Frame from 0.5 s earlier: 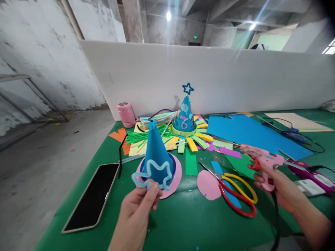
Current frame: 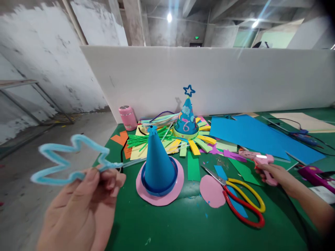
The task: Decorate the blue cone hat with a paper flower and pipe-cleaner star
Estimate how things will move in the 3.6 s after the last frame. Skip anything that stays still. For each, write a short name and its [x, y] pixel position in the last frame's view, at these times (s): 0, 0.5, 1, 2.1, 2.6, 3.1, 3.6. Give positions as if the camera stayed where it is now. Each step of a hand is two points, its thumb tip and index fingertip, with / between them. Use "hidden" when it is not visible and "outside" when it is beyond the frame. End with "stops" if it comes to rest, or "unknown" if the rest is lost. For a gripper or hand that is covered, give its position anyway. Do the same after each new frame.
light blue pipe-cleaner star: [73, 161] [110, 132] [137, 108] [143, 110] [144, 114] [144, 113] [144, 116]
pink hot glue gun: [260, 161] [247, 161] stops
left hand: [98, 166]/[99, 181] [123, 144]/[123, 148] [141, 117]/[147, 120] [146, 121]/[150, 126] [147, 124]/[153, 125] [143, 127]/[146, 127] unknown
right hand: [259, 161]/[256, 170] [242, 159]/[246, 160] [162, 110]/[159, 106] [154, 111]/[153, 116] [150, 119]/[150, 124] [152, 122]/[150, 121] [152, 125]/[148, 121]

